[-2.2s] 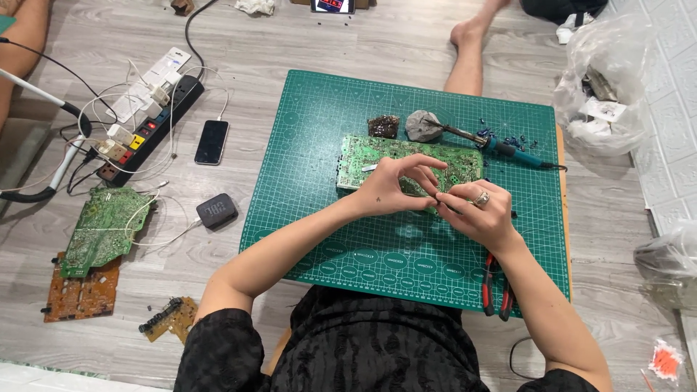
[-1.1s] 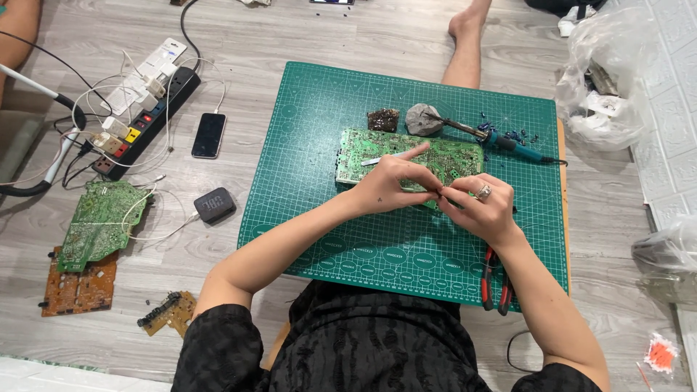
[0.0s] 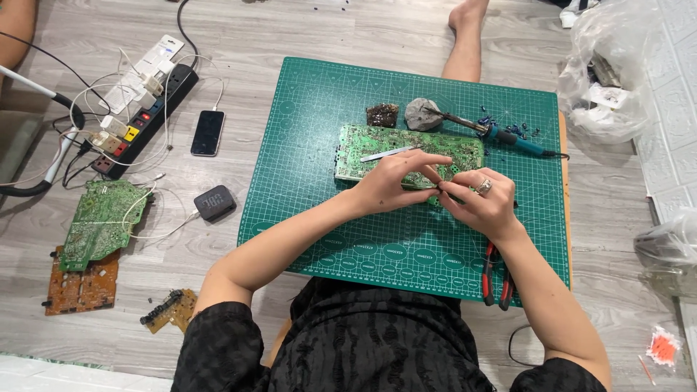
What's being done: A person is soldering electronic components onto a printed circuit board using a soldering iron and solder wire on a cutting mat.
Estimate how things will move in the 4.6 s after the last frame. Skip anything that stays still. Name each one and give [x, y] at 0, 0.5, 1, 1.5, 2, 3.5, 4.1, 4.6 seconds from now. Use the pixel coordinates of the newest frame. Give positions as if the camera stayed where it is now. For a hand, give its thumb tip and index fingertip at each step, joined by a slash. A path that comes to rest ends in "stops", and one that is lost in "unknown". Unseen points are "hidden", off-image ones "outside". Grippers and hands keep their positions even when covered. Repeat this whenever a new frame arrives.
left hand: [435, 190]/[450, 158] [437, 190]/[450, 155] [437, 178]/[446, 149] [436, 182]/[447, 174] stops

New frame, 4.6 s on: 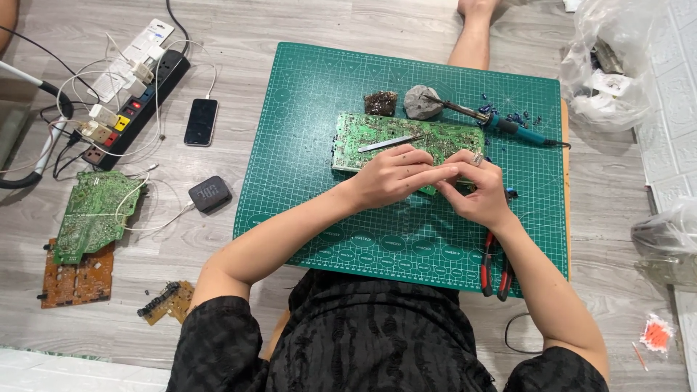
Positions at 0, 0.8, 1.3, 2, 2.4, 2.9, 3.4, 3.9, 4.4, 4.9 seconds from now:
right hand: [434, 178]/[434, 173] [436, 177]/[434, 171] [436, 178]/[432, 170] [434, 180]/[431, 171] [434, 178]/[431, 170] [437, 178]/[434, 172] [441, 174]/[434, 172] [443, 166]/[445, 170] [451, 159]/[451, 167] [446, 161]/[454, 169]

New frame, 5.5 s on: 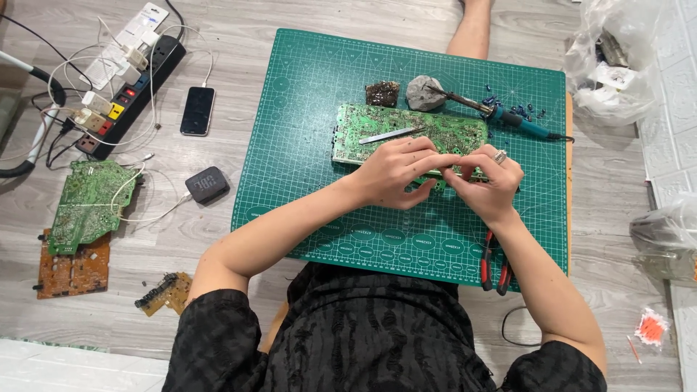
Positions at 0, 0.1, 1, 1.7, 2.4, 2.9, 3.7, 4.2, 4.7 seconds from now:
left hand: [430, 177]/[456, 157] [430, 177]/[456, 157] [426, 170]/[458, 162] [429, 174]/[461, 159] [437, 165]/[456, 166] [446, 172]/[449, 166] [446, 178]/[458, 169] [442, 176]/[453, 168] [441, 184]/[461, 174]
right hand: [442, 159]/[455, 164] [442, 159]/[455, 164] [454, 154]/[456, 160] [453, 152]/[455, 159] [442, 160]/[449, 157] [441, 164]/[440, 166] [445, 160]/[445, 168] [437, 169]/[439, 166] [446, 178]/[441, 178]

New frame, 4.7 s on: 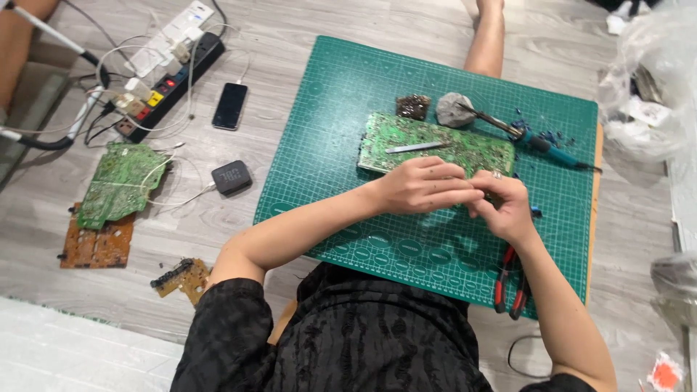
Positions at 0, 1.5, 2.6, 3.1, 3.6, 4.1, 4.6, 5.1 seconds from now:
right hand: [466, 195]/[461, 194] [481, 200]/[477, 188] [471, 193]/[470, 184] [462, 203]/[463, 199] [462, 197]/[467, 187] [473, 192]/[468, 187] [473, 188]/[467, 186] [460, 194]/[464, 188]

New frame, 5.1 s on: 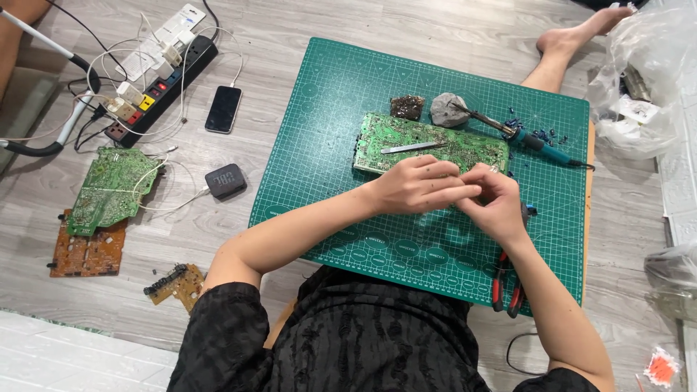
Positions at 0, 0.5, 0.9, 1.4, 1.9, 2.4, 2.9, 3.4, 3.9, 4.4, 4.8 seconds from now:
left hand: [462, 192]/[482, 186] [457, 192]/[477, 187] [453, 203]/[481, 196] [456, 193]/[483, 184] [461, 189]/[483, 183] [458, 192]/[483, 186] [459, 196]/[486, 189] [455, 189]/[481, 185] [457, 197]/[482, 195] [461, 195]/[476, 187] [458, 200]/[482, 195]
right hand: [451, 192]/[455, 186] [459, 190]/[460, 188] [451, 195]/[454, 194] [446, 194]/[453, 189] [458, 193]/[455, 186] [452, 194]/[453, 186] [448, 194]/[455, 186] [464, 185]/[461, 183] [448, 196]/[449, 194] [457, 193]/[461, 187] [463, 190]/[451, 188]

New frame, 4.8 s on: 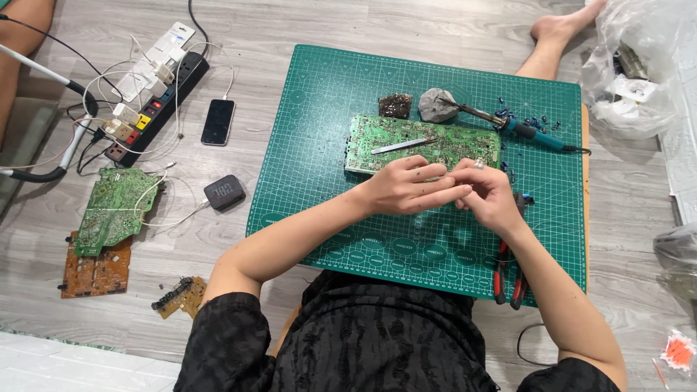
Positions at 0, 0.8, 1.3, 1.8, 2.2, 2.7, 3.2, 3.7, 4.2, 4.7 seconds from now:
left hand: [448, 194]/[472, 187] [448, 191]/[472, 182] [447, 187]/[465, 180] [447, 182]/[472, 176] stops
right hand: [457, 183]/[445, 182] [448, 193]/[446, 204] [447, 185]/[449, 174] [458, 177]/[451, 180] [449, 183]/[449, 179] [447, 184]/[446, 180] [454, 177]/[456, 175] [445, 185]/[443, 181] [451, 184]/[446, 181] [449, 181]/[451, 178]

